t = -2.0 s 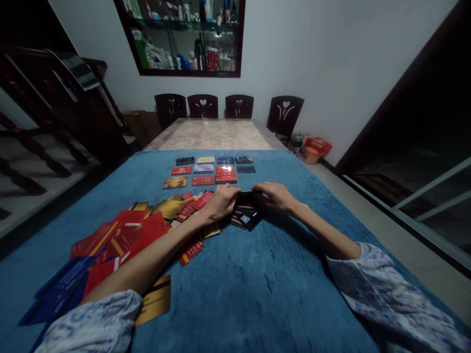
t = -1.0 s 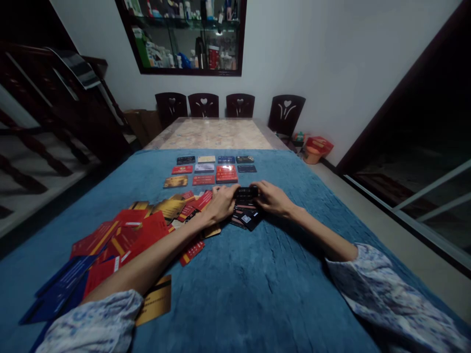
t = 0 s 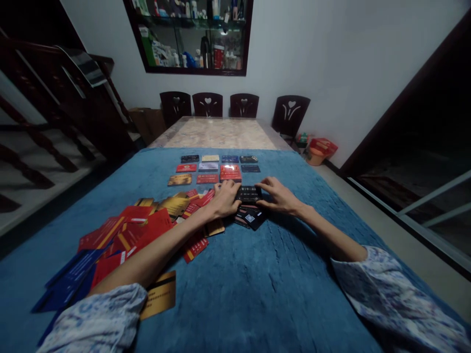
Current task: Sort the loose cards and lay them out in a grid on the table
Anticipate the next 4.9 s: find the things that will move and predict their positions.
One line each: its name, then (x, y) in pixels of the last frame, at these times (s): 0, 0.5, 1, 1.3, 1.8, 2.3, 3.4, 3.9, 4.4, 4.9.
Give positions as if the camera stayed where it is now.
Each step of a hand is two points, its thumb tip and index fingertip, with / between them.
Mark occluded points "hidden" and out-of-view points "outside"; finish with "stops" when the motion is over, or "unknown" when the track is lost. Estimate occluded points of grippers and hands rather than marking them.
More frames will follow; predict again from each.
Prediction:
black card with white lettering: (249, 194) (242, 194) (227, 191) (218, 191) (207, 185) (200, 178) (189, 162) stops
left hand: (239, 202)/(242, 188) (232, 202)/(237, 193) (217, 200)/(223, 192) (207, 199)/(212, 191) (198, 193)/(203, 184) (190, 188)/(195, 180) (182, 169)/(186, 164) (183, 165)/(187, 161) (184, 166)/(188, 164) (186, 167)/(188, 164)
right hand: (257, 201)/(252, 187) (252, 202)/(246, 189) (237, 200)/(233, 188) (228, 198)/(223, 186) (217, 193)/(213, 182) (210, 187)/(208, 179) (198, 169)/(198, 162) (198, 163)/(196, 158) stops

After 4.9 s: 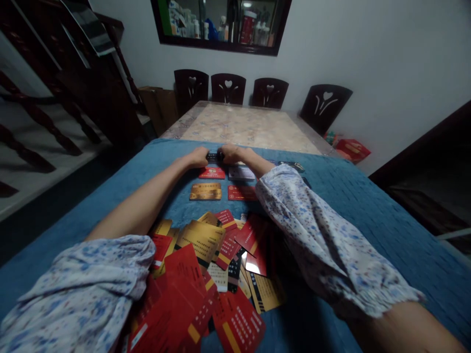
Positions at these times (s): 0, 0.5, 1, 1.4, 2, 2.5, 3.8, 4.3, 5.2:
red card with gold stripe: (251, 234) (251, 234) (251, 234) (251, 234) (251, 234) (251, 234) (264, 230) (265, 227) (258, 216)
left hand: (207, 167)/(209, 163) (205, 166)/(211, 156) (204, 159)/(207, 151) (206, 166)/(211, 161) (216, 183)/(218, 185) (229, 201)/(233, 203) (262, 237)/(255, 241) (253, 224)/(260, 229) (238, 217)/(252, 210)

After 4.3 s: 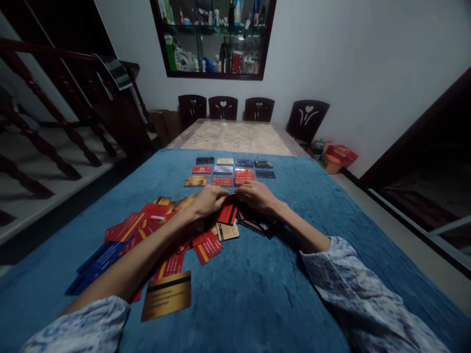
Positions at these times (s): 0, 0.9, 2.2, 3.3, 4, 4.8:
red card with gold stripe: (231, 198) (229, 193) (231, 192) (247, 177) stops
left hand: (224, 197)/(230, 202) (216, 195)/(226, 190) (222, 200)/(228, 191) (235, 182)/(239, 179) (233, 184)/(236, 183) (235, 184)/(238, 183)
right hand: (237, 194)/(233, 196) (241, 194)/(232, 188) (240, 199)/(231, 187) (256, 184)/(249, 177) (253, 184)/(251, 183) (252, 184)/(248, 182)

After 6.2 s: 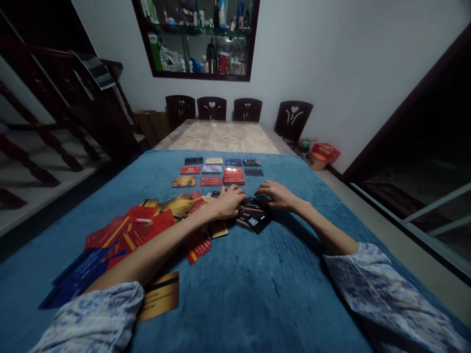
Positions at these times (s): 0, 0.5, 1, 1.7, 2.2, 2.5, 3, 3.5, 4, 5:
black card with white lettering: (252, 208) (254, 208) (254, 206) (253, 200) (252, 198) (252, 197) (251, 196) (252, 196) (246, 193) (221, 188)
left hand: (241, 207)/(247, 204) (246, 212)/(249, 212) (247, 210)/(246, 216) (241, 197)/(248, 198) (238, 202)/(250, 192) (237, 202)/(248, 191) (241, 204)/(245, 189) (239, 204)/(244, 190) (232, 201)/(238, 192) (208, 197)/(215, 189)
right hand: (259, 199)/(253, 198) (261, 215)/(256, 207) (263, 211)/(258, 208) (264, 197)/(257, 197) (263, 198)/(255, 191) (264, 201)/(253, 190) (260, 205)/(252, 188) (260, 204)/(254, 189) (254, 201)/(248, 187) (231, 196)/(224, 185)

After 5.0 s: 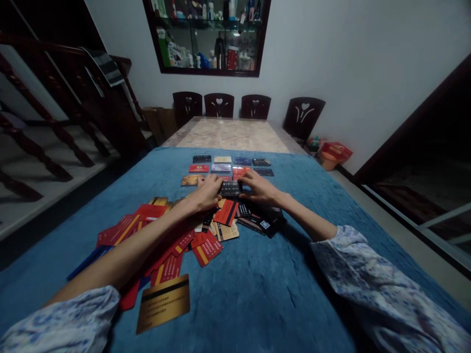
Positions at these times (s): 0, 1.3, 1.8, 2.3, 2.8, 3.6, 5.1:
black card with white lettering: (230, 187) (210, 172) (204, 166) (201, 160) stops
left hand: (217, 196)/(224, 188) (201, 181)/(207, 174) (196, 175)/(201, 169) (195, 169)/(199, 164) (194, 166)/(199, 161) (194, 165)/(198, 163) unknown
right hand: (240, 196)/(234, 184) (222, 181)/(218, 173) (216, 176)/(214, 168) (213, 169)/(211, 163) (211, 165)/(210, 159) stops

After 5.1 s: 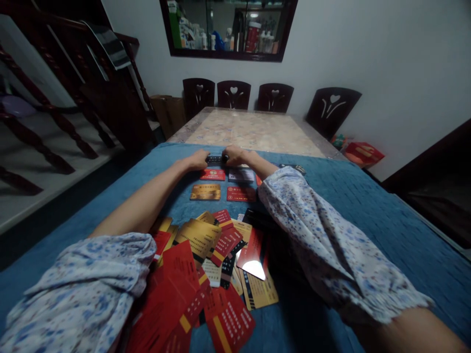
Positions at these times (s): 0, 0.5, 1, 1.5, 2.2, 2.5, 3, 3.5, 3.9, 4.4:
right hand: (227, 164)/(223, 160) (231, 159)/(226, 159) (237, 166)/(232, 168) (253, 181)/(248, 183) (276, 210)/(271, 211) (272, 219)/(267, 218) (273, 229)/(262, 222) (272, 233)/(263, 224) (275, 227)/(265, 222) (279, 222)/(270, 222)

